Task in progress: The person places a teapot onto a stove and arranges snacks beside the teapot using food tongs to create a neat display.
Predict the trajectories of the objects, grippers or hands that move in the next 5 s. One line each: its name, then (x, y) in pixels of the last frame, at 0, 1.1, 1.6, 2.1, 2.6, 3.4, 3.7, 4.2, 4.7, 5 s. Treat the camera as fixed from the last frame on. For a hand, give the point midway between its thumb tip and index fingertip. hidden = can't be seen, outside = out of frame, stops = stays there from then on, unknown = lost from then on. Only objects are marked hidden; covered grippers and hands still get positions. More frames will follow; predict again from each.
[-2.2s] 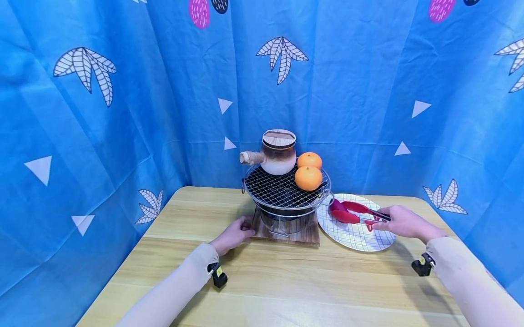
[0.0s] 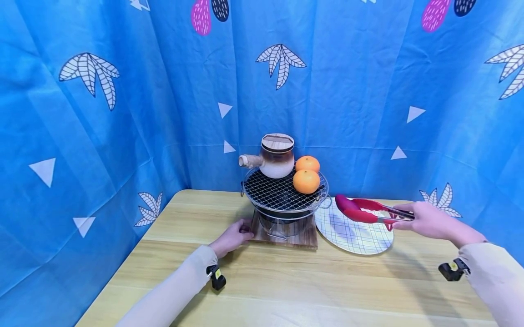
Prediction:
red-tipped metal tongs: (380, 213) (386, 194) (385, 189) (384, 185) (380, 181) (370, 177) (362, 175) (346, 174) (331, 175) (323, 177)
purple sweet potato: (347, 205) (348, 187) (346, 182) (344, 177) (340, 174) (327, 171) (320, 170) (304, 170) (293, 173) (286, 176)
right hand: (389, 220) (397, 200) (396, 195) (396, 189) (393, 185) (382, 181) (374, 178) (357, 177) (342, 178) (334, 178)

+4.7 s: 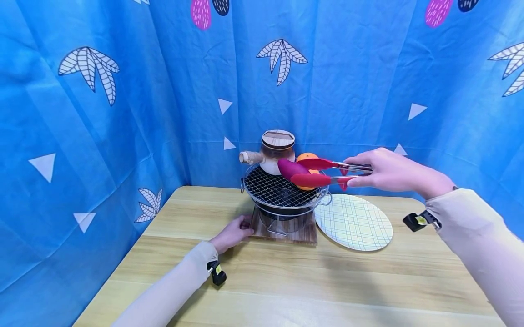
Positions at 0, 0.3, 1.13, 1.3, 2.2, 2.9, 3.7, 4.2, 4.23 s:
red-tipped metal tongs: (332, 173) (324, 174) (310, 177) (307, 178) (297, 179) (293, 179) (297, 178) (312, 176) (313, 177)
purple sweet potato: (293, 170) (286, 173) (274, 177) (272, 178) (266, 181) stops
right hand: (342, 175) (334, 175) (317, 180) (314, 180) (305, 180) (300, 180) (305, 180) (321, 177) (323, 177)

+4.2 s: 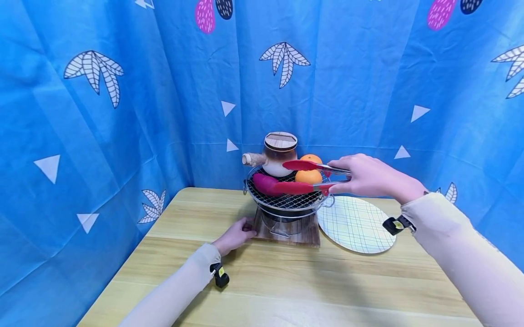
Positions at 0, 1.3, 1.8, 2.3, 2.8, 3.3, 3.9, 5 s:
red-tipped metal tongs: (316, 178) (379, 192) (390, 200) (396, 206) (399, 214) (401, 221) (400, 226) (397, 231)
right hand: (325, 178) (390, 198) (400, 206) (405, 212) (406, 219) (408, 227) (408, 233) (404, 237)

